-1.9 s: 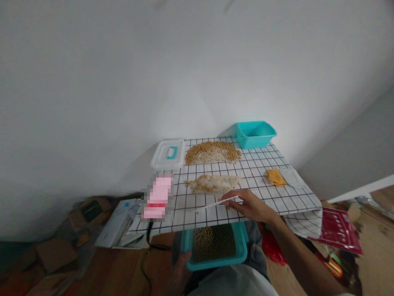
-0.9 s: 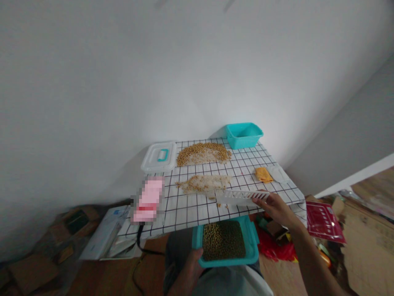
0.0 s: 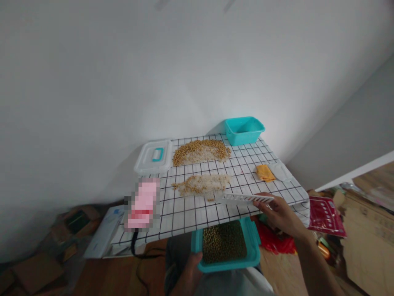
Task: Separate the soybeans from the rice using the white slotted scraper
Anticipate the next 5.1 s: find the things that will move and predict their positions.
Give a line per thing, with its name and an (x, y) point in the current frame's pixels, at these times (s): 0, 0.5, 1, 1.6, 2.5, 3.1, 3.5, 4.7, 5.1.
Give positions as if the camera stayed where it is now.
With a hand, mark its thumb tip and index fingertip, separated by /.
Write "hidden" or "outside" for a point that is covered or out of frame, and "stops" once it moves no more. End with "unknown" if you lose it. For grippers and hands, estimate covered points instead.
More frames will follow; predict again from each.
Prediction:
white slotted scraper: (244, 200) (245, 191) (234, 191) (232, 201) (237, 204) (239, 205) (230, 207) (213, 175) (194, 166)
teal container with soybeans: (225, 243) (222, 243) (222, 242) (220, 242) (222, 243) (223, 244) (223, 244) (223, 246) (214, 248)
left hand: (203, 250)/(210, 253) (200, 249)/(207, 252) (200, 247)/(207, 251) (198, 247)/(204, 249) (200, 249)/(208, 247) (201, 249)/(208, 248) (201, 250)/(207, 247) (201, 253)/(208, 252) (190, 257)/(194, 264)
right hand: (257, 203)/(252, 203) (253, 193)/(248, 192) (243, 192)/(239, 191) (242, 202)/(239, 203) (248, 206)/(243, 206) (249, 208)/(244, 208) (241, 207)/(236, 206) (223, 176)/(220, 175) (204, 167)/(202, 168)

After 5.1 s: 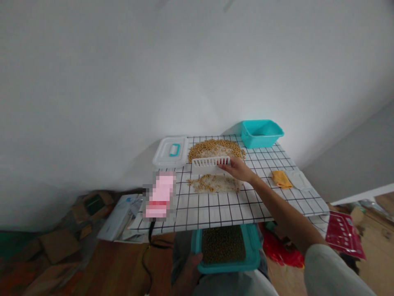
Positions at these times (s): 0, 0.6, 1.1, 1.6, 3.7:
white slotted scraper: (211, 164) (211, 174) (218, 170) (218, 194) (242, 197)
teal container with soybeans: (225, 247) (214, 247) (213, 246) hidden hidden
left hand: (202, 252)/(205, 260) (193, 255)/(193, 259) (190, 251)/(197, 246) unknown
right hand: (220, 166)/(218, 167) (221, 172)/(217, 171) (229, 170)/(224, 170) (227, 200)/(223, 196) (248, 200)/(241, 196)

